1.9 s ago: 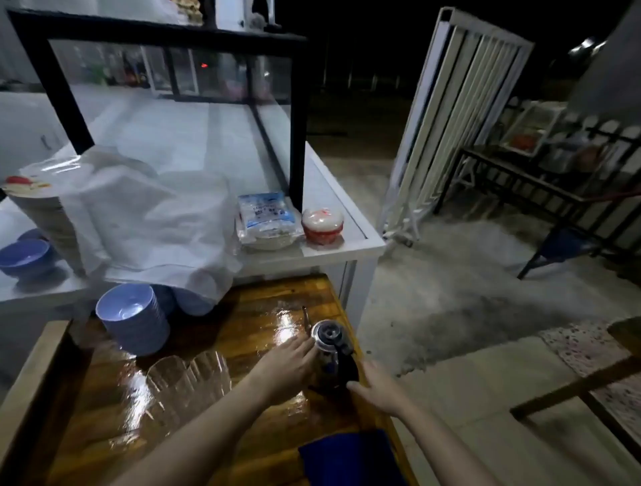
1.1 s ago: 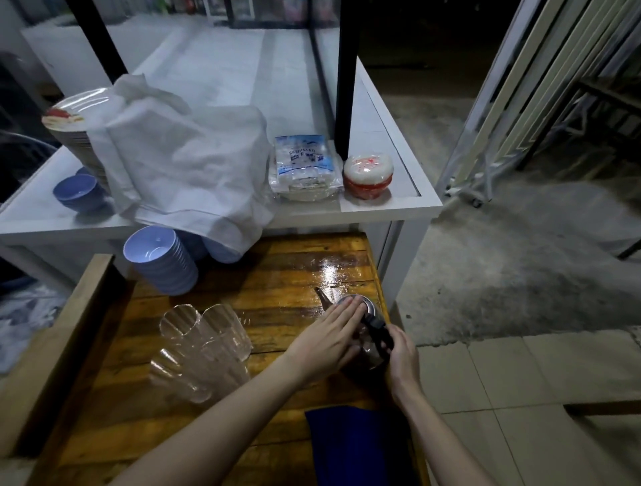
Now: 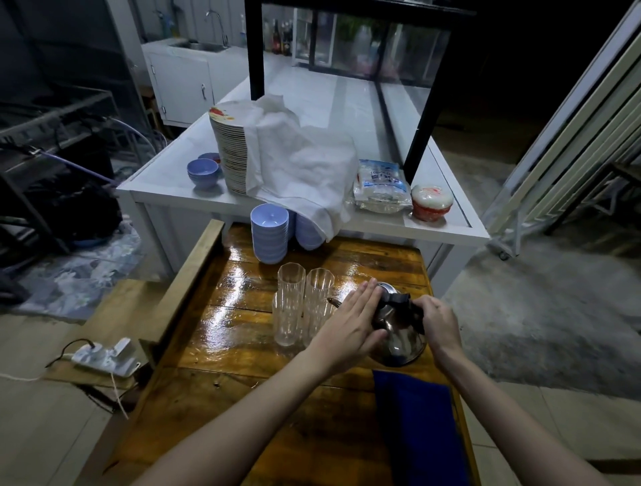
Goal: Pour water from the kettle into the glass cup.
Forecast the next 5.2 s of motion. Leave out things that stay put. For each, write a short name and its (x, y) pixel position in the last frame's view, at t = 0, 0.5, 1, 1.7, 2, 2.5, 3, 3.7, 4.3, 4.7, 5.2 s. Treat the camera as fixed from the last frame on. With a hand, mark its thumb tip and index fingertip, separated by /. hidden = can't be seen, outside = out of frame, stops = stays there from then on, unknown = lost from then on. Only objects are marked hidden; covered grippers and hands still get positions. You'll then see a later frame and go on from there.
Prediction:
stainless steel kettle with black handle: (396, 329) (399, 327) (403, 316) (404, 312) (405, 311) (405, 312) (404, 310) (409, 322) (381, 299) (380, 288) (379, 283)
left hand: (388, 328)/(379, 284) (384, 329)/(373, 284) (389, 321)/(373, 276) (389, 319)/(372, 274) (391, 318)/(373, 273) (391, 319)/(374, 275) (390, 317)/(372, 273) (406, 313)/(400, 271) (368, 301)/(355, 256) (364, 295)/(350, 250) (365, 293)/(347, 249)
right hand: (416, 297)/(408, 316) (413, 291)/(408, 312) (418, 274)/(416, 299) (416, 268)/(415, 295) (416, 267)/(415, 293) (417, 270)/(415, 295) (416, 266)/(414, 293) (437, 287)/(424, 301) (394, 256)/(392, 278) (391, 244)/(390, 266) (386, 240)/(384, 259)

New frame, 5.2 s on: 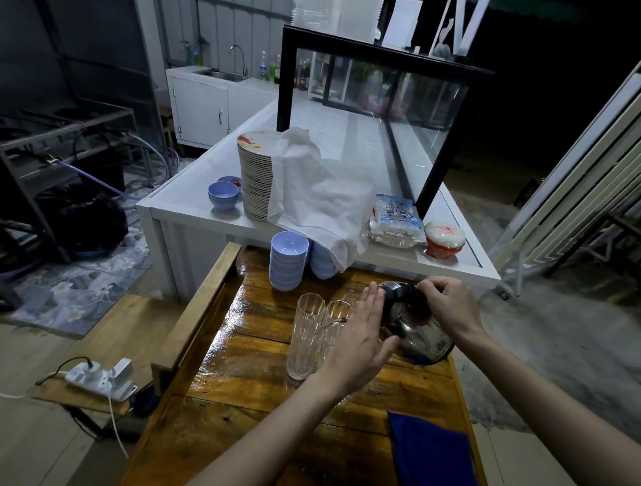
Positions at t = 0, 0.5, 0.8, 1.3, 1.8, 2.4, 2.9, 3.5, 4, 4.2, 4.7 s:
stainless steel kettle with black handle: (415, 325) (409, 319) (407, 316) (402, 318) (408, 331) (429, 314) (424, 302) (418, 295) (419, 294) (420, 292) (421, 287)
left hand: (399, 334)/(380, 287) (388, 327)/(373, 286) (390, 328)/(368, 284) (389, 332)/(365, 285) (397, 330)/(386, 286) (420, 317)/(403, 271) (416, 314)/(390, 268) (411, 312)/(382, 266) (413, 314)/(381, 266) (414, 313)/(381, 265) (415, 309)/(382, 262)
right hand: (418, 280)/(416, 300) (409, 277)/(409, 298) (405, 273)/(407, 294) (403, 277)/(403, 297) (423, 293)/(417, 311) (443, 276)/(444, 296) (426, 263)/(427, 282) (415, 254)/(415, 273) (413, 253)/(412, 269) (413, 251)/(412, 266) (414, 246)/(417, 266)

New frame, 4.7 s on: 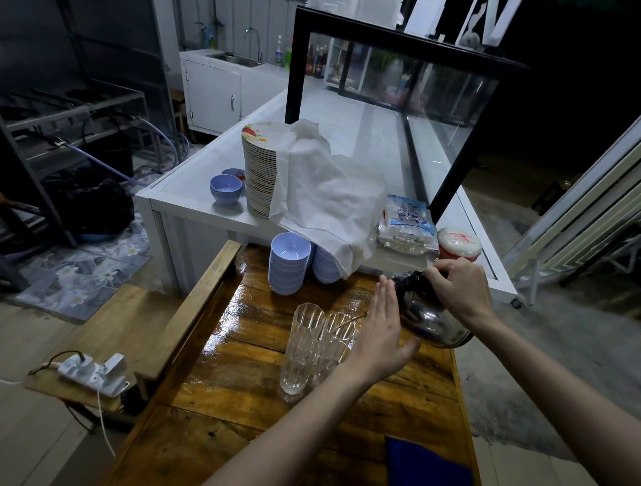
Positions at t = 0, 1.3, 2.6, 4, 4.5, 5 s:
stainless steel kettle with black handle: (431, 312) (398, 300) (362, 293) (362, 286) (382, 305) (436, 368)
left hand: (422, 336)/(388, 279) (388, 309)/(363, 257) (356, 321)/(315, 275) (370, 323)/(320, 272) (387, 324)/(358, 267) (451, 373)/(455, 328)
right hand: (425, 264)/(428, 286) (403, 253)/(399, 275) (347, 250)/(355, 267) (352, 250)/(362, 266) (397, 260)/(400, 286) (480, 359)/(470, 358)

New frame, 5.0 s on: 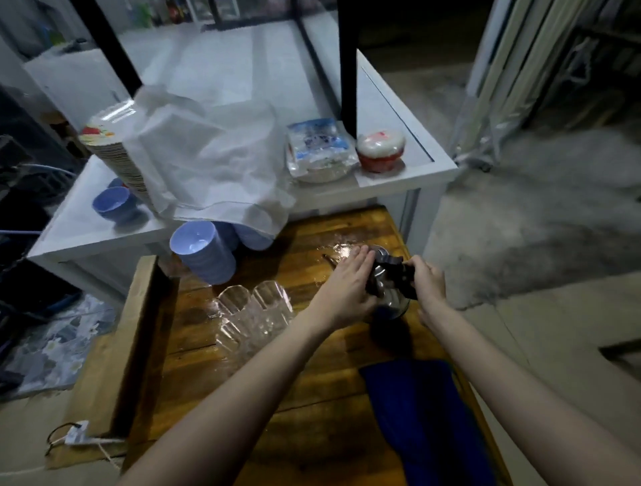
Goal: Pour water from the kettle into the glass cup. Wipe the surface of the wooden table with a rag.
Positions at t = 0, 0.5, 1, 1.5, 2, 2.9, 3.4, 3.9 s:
stainless steel kettle with black handle: (384, 286) (400, 292) (392, 284) stops
blue rag: (429, 423) (429, 423) (429, 423) (414, 423) (346, 433) (212, 447) (179, 410) (174, 355)
left hand: (380, 293)/(372, 246) (399, 302)/(401, 258) (368, 394)/(374, 370) outside/(236, 468) (166, 484)/(156, 452) (159, 478)/(151, 447) stops
right hand: (409, 263)/(400, 267) (432, 283)/(425, 285) (419, 357)/(424, 348) (404, 418)/(404, 381) (336, 424)/(348, 387) (198, 451)/(219, 404) (164, 421)/(185, 373) (159, 362)/(178, 326)

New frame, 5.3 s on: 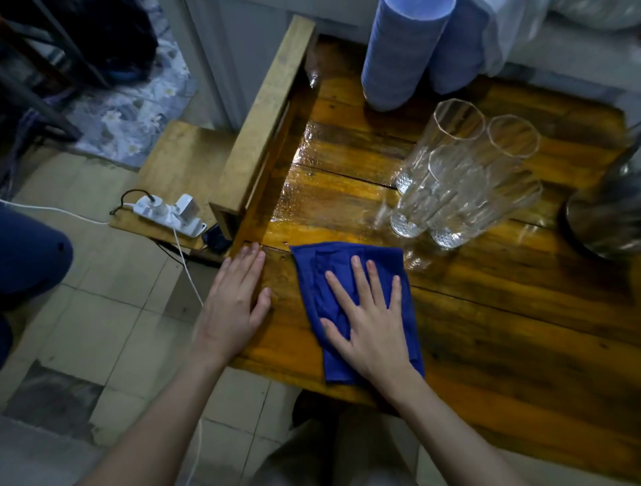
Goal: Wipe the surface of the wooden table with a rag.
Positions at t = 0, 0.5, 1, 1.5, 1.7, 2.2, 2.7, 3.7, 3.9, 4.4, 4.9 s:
blue rag: (359, 309) (364, 302) (330, 192) (324, 146) (325, 149) (310, 226) (339, 289) (334, 158) (335, 156) (319, 225) (355, 322)
right hand: (328, 319)/(337, 274) (325, 308)/(340, 261) (294, 193)/(310, 158) (290, 149)/(306, 118) (289, 152)/(306, 123) (275, 235)/(290, 195) (308, 296)/(325, 250) (301, 160)/(326, 131) (300, 159)/(324, 130) (285, 239)/(303, 201) (324, 331)/(339, 284)

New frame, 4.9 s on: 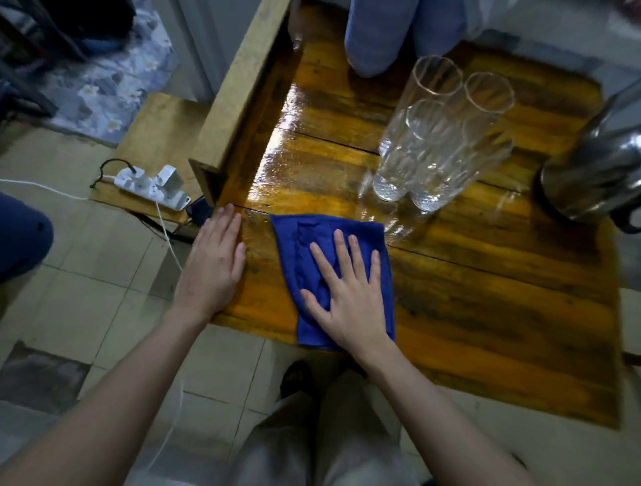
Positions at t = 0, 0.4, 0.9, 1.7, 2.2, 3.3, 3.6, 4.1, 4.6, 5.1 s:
blue rag: (335, 280) (455, 310) (462, 312) (299, 188) (296, 113) (337, 268) (335, 259) (304, 158) (296, 115) (289, 186)
right hand: (305, 288)/(319, 243) (422, 308)/(442, 270) (418, 319)/(431, 274) (263, 199)/(275, 155) (253, 118)/(277, 87) (303, 278)/(319, 234) (297, 264)/(320, 220) (264, 156)/(293, 124) (253, 115)/(281, 87) (257, 197)/(274, 161)

